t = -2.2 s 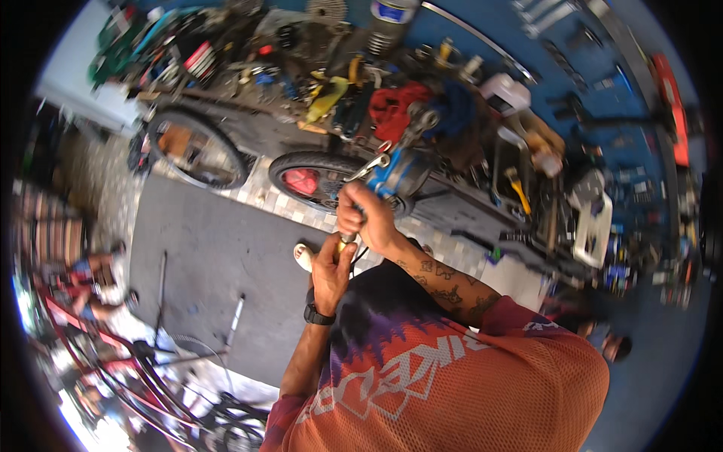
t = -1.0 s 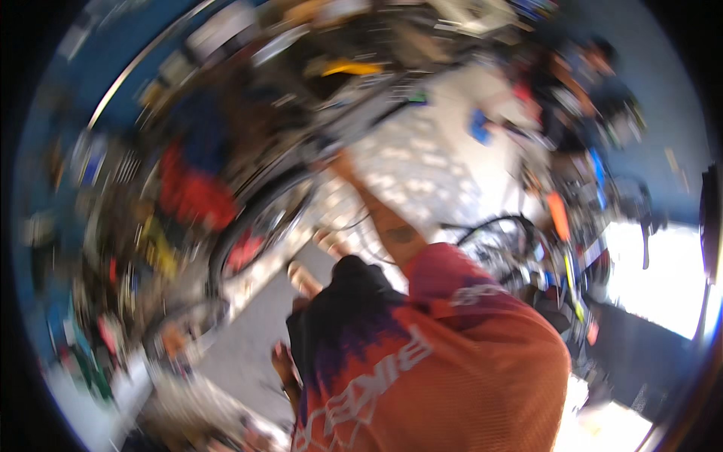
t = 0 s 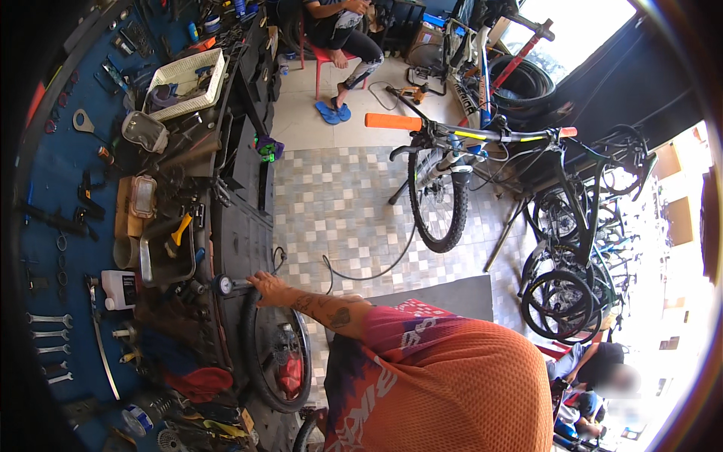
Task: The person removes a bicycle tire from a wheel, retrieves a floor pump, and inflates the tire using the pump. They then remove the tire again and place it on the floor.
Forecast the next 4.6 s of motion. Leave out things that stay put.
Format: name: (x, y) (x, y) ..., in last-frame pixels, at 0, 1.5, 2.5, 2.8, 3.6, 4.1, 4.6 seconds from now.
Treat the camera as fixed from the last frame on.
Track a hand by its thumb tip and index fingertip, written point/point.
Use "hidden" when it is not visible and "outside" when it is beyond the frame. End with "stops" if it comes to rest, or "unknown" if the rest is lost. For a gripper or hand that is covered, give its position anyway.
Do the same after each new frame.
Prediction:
tire inflator with round pressure gauge and hose: (228, 285) (260, 321) (216, 287) (225, 287) stops
left hand: (322, 401)/(316, 399) (306, 399)/(305, 399) (338, 424)/(341, 423) (384, 413)/(387, 410) (406, 387)/(407, 385) (374, 395)/(379, 397) (345, 421)/(346, 415)
right hand: (259, 307)/(249, 278) (271, 321)/(253, 311) (234, 305)/(230, 289) (237, 291)/(233, 282) (346, 284)/(346, 278) (345, 284)/(362, 274) (301, 369)/(299, 361)

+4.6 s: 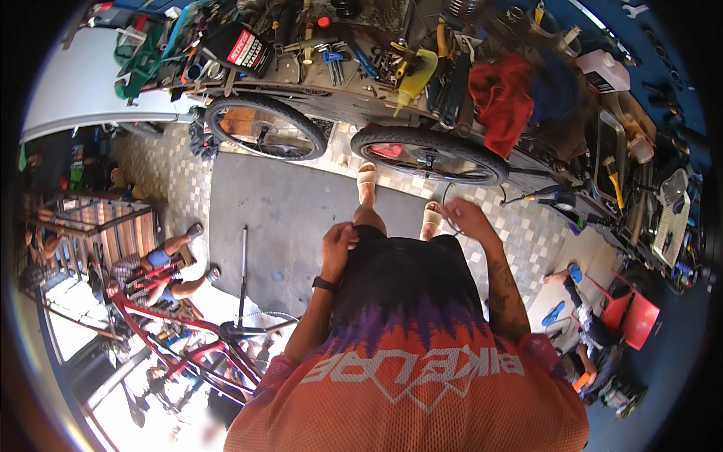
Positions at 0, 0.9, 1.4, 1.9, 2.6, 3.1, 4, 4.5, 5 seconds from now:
tire inflator with round pressure gauge and hose: (563, 200) (563, 200) (563, 200) (573, 178) (572, 178) (569, 179) (560, 193) stops
small valve adapter: hidden (345, 115) (566, 219) (570, 185) hidden hidden hidden hidden hidden
left hand: (349, 224)/(352, 222) (359, 161)/(363, 161) (534, 205)/(538, 196) (563, 189)/(575, 169) (568, 192)/(574, 174) (565, 193)/(575, 174) (575, 189)/(579, 176) (573, 185)/(586, 179) (579, 191)/(587, 178)
right hand: (442, 212)/(447, 210) (357, 110)/(362, 106) (561, 225)/(567, 221) (572, 191)/(578, 188) (575, 183)/(583, 173) (575, 183)/(583, 172) (549, 193)/(571, 181) stops

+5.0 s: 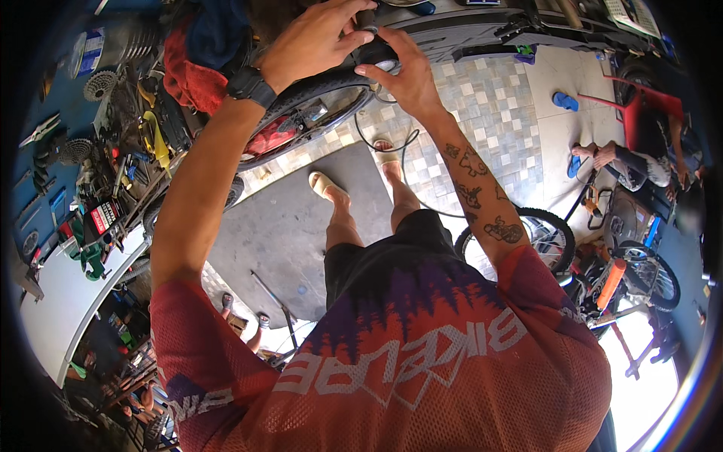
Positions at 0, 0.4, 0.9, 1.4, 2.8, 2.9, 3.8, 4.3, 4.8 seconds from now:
tire inflator with round pressure gauge and hose: (378, 55) (377, 56) (378, 55) (378, 59) (355, 239) (350, 242) (295, 263) (278, 258) (278, 250)
rear bicycle wheel with knobby tire and cassette: (305, 115) (305, 115) (305, 115) (305, 115) (318, 240) (316, 241) (305, 246) stops
left hand: (372, 34)/(372, 7) (381, 38)/(367, 18) (388, 31)/(364, 23) (300, 100)/(293, 89) (303, 278)/(299, 276) (303, 280)/(299, 279) (284, 282)/(273, 284) (276, 277)/(269, 281) (274, 280)/(271, 280)
right hand: (359, 70)/(376, 28) (359, 69)/(377, 30) (357, 72)/(379, 35) (357, 67)/(369, 59) (364, 240)/(346, 227) (360, 242)/(342, 231) (296, 267)/(291, 259) (280, 270)/(275, 259) (280, 270)/(281, 262)

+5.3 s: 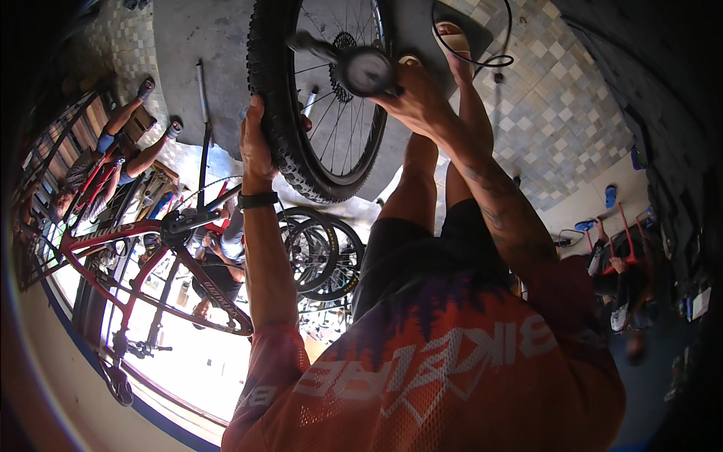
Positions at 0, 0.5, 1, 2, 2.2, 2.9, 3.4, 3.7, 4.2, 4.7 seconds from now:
tire inflator with round pressure gauge and hose: (366, 72) (359, 101) (351, 102) (352, 111) (350, 111) (347, 108) stops
rear bicycle wheel with knobby tire and cassette: (325, 79) (328, 71) (328, 68) (330, 72) (329, 70) (328, 62) (332, 54) stops
left hand: (250, 97)/(291, 97) (256, 90)/(296, 88) (255, 88)/(294, 85) (258, 91)/(297, 83) (260, 91)/(296, 87) (280, 80)/(253, 66) (322, 78)/(256, 48) (317, 73)/(260, 41) (319, 74)/(266, 34) (317, 75)/(260, 39)
right hand: (362, 97)/(368, 74) (366, 123)/(378, 103) (364, 120)/(379, 107) (375, 126)/(388, 107) (373, 124)/(385, 106) stops

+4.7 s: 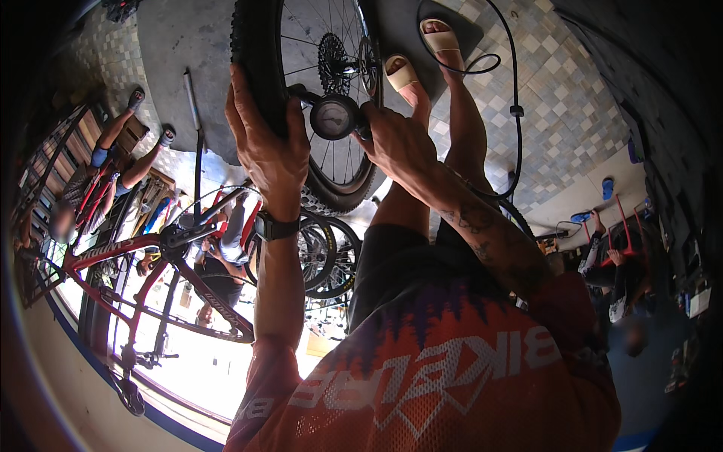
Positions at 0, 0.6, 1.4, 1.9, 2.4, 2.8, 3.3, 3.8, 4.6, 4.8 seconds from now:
tire inflator with round pressure gauge and hose: (334, 118) (338, 127) (347, 118) (346, 121) (345, 125) stops
left hand: (295, 98)/(233, 67) (247, 112)/(288, 92) (251, 114)/(289, 86) stops
right hand: (358, 132)/(368, 117) (363, 140)/(370, 120) (340, 148)/(353, 144) (353, 150)/(360, 140) (355, 143)/(364, 140) (355, 143)/(368, 138) (356, 143)/(368, 137) (355, 140)/(367, 133) (360, 139)/(372, 137) (361, 140)/(371, 136)

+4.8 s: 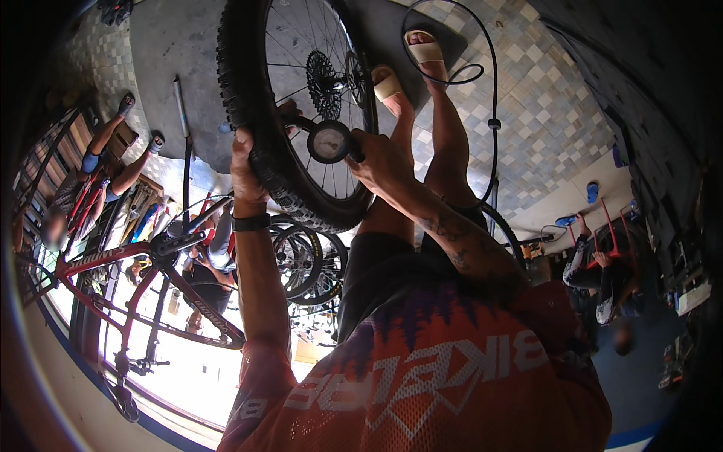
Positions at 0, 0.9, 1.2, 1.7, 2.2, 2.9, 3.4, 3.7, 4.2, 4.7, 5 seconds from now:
tire inflator with round pressure gauge and hose: (329, 142) (278, 151) (259, 156) (285, 144) (378, 135) (382, 129) (371, 134) (373, 137) (375, 135) (371, 140) (365, 143)
rear bicycle wheel with knobby tire and cassette: (305, 87) (293, 93) (288, 92) (290, 98) (308, 138) (292, 162) (300, 145) (302, 147) (306, 149) (305, 148) (308, 139)
left hand: (238, 132)/(275, 102) (192, 148)/(237, 113) (171, 158)/(225, 113) (201, 152)/(238, 116) (282, 128)/(303, 108) (262, 120)/(288, 102) (270, 124)/(297, 110) (269, 124)/(296, 108) (275, 125)/(302, 112) stops
right hand: (345, 153)/(355, 149) (293, 178)/(313, 166) (272, 186)/(291, 168) (305, 161)/(324, 149) (377, 160)/(378, 134) (381, 158)/(383, 134) (370, 153)/(371, 115) (373, 159)/(374, 110) (373, 161)/(379, 112) (378, 160)/(369, 133) (377, 160)/(368, 128)

